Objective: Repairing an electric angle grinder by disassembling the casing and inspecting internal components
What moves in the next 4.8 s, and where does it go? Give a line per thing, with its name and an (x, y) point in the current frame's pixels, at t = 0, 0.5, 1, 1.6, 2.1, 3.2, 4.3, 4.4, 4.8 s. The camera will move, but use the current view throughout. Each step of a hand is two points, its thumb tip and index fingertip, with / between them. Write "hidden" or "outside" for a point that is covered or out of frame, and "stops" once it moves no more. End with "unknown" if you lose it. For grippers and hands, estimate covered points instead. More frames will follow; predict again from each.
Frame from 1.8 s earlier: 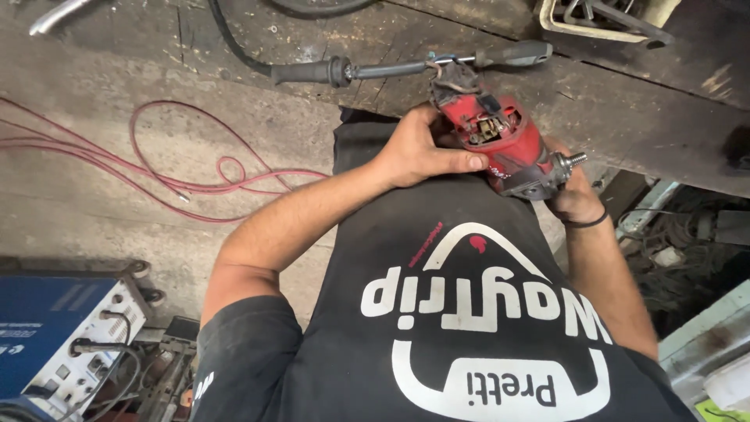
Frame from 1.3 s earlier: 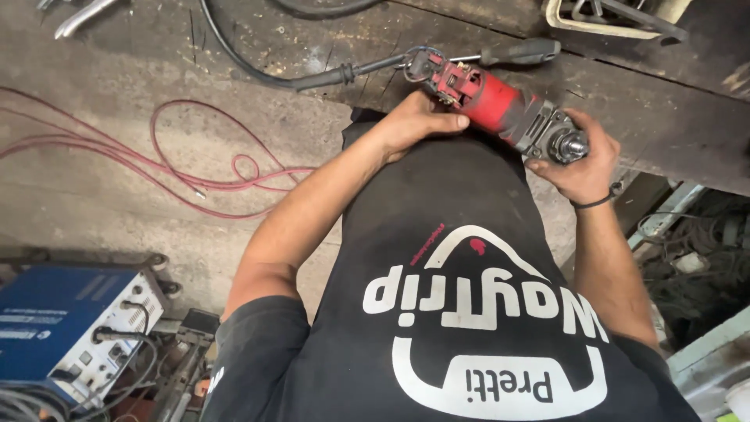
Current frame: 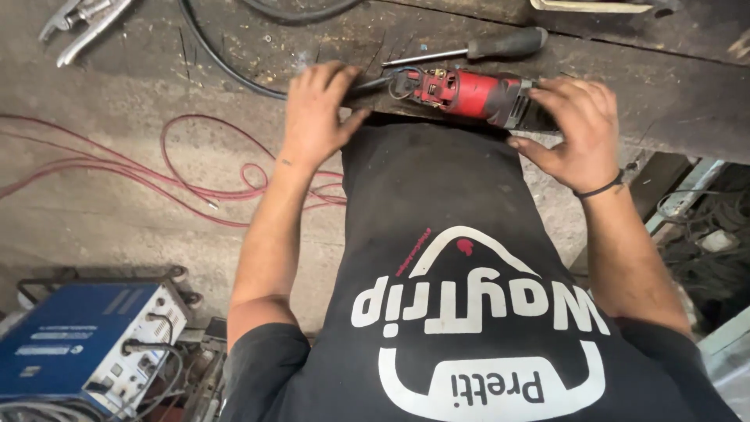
red angle grinder with power cord: (480, 96) (463, 96) (549, 149) (707, 162) (729, 143) outside stops
left hand: (366, 109)/(354, 69) (330, 117)/(314, 92) (401, 141)/(393, 126) (587, 144)/(576, 130) (582, 117)/(577, 98) (397, 52)/(395, 41) (610, 183)/(605, 174) (649, 198)/(645, 190) outside
right hand: (506, 140)/(533, 90) (472, 128)/(480, 74) (555, 169)/(585, 134) (703, 184)/(745, 147) (721, 177)/outside (592, 218)/(612, 205) (597, 306)/(602, 297) (610, 306)/(613, 298) (716, 342)/(716, 337)

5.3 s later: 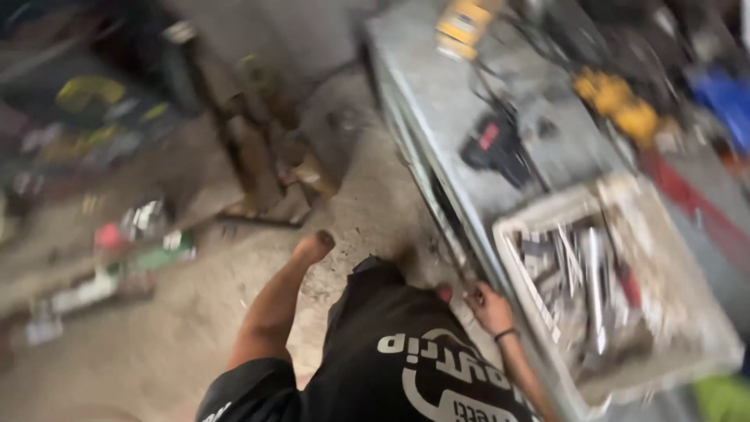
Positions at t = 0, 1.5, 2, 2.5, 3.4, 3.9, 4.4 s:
test lead cable with red and black probes: hidden hidden hidden hidden (255, 178) (305, 159) (275, 241)
right hand: (461, 296)/(468, 284) outside unknown

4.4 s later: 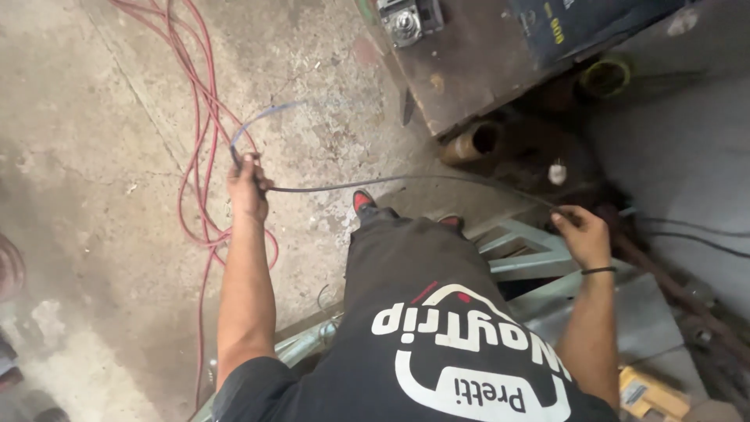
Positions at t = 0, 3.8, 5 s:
test lead cable with red and black probes: (398, 178) (458, 175) (333, 146)
left hand: (252, 155)/(257, 153) (308, 119)/(301, 107) (284, 117)/(297, 116)
right hand: (558, 216)/(557, 208) (655, 226)/(660, 226) (379, 116)/(376, 114)

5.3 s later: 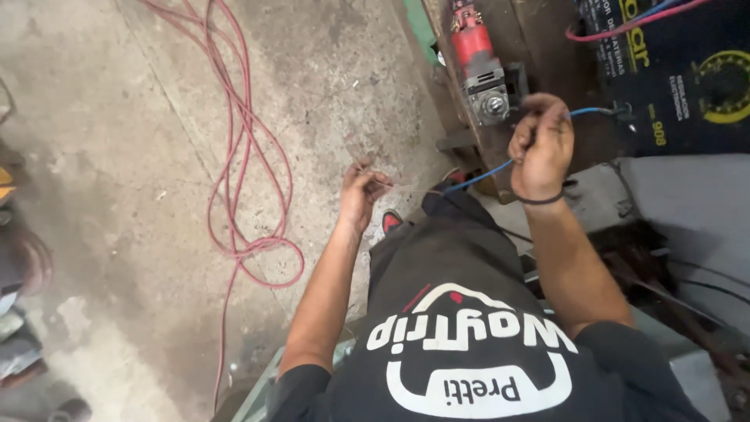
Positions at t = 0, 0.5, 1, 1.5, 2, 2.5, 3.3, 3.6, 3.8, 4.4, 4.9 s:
test lead cable with red and black probes: (445, 191) (483, 145) (454, 78) (440, 70) (456, 99) stops
left hand: (372, 175)/(368, 163) (377, 100)/(393, 107) (388, 29)/(403, 37) (396, 22)/(407, 24) (416, 22)/(422, 22) stops
right hand: (555, 109)/(527, 103) (552, 48)/(521, 67) outside outside (512, 18)/(512, 15) (507, 24)/(507, 21) (491, 21)/(490, 20) (492, 23)/(490, 22) (493, 22)/(491, 21) (492, 25)/(492, 25) (497, 24)/(496, 26)

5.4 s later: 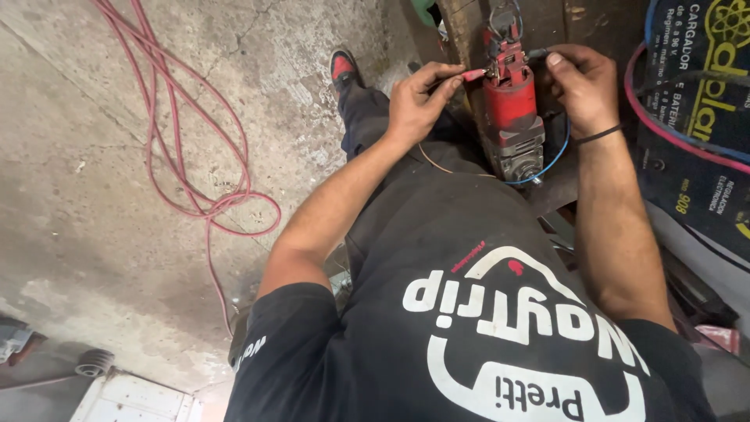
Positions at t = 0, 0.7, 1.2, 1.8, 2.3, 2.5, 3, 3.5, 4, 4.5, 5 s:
test lead cable with red and black probes: (502, 179) (505, 180) (503, 181) (504, 179) (514, 169) (521, 161) (524, 151) (508, 155) (501, 163) (486, 173) (500, 191)
left hand: (457, 79)/(462, 71) (459, 79)/(463, 71) (459, 78)/(463, 70) (452, 77)/(455, 70) (424, 62)/(420, 56) (426, 69)/(419, 65) (421, 65)/(416, 59) (411, 68)/(409, 62) (399, 74)/(396, 65) (378, 73)/(370, 54) (398, 113)/(393, 96)
right hand: (550, 58)/(546, 54) (550, 58)/(545, 56) (549, 59)/(545, 55) (567, 51)/(563, 47) (574, 49)/(576, 42) (574, 47)/(575, 42) (556, 43)/(564, 31) (531, 45)/(539, 36) (523, 46)/(537, 42) (516, 52)/(533, 45) (538, 62)/(542, 59)

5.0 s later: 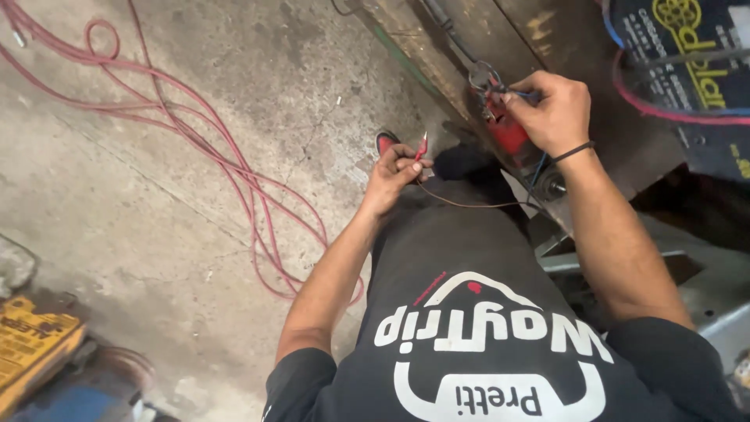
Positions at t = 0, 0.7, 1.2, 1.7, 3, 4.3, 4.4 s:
test lead cable with red and black probes: (523, 203) (546, 160) (487, 127) (515, 127) (531, 101) (490, 96) (491, 96)
left hand: (418, 167)/(412, 155) (477, 154)/(467, 143) (469, 120)/(470, 116) (464, 118)/(464, 115) (435, 100)/(433, 95) (402, 80)/(400, 75) (403, 78)/(402, 73)
right hand: (513, 97)/(516, 93) (624, 147)/(609, 146) (517, 129)/(522, 132) (529, 135)/(541, 150) (554, 85)/(554, 69) (512, 75)/(519, 70) (511, 73)/(518, 68)

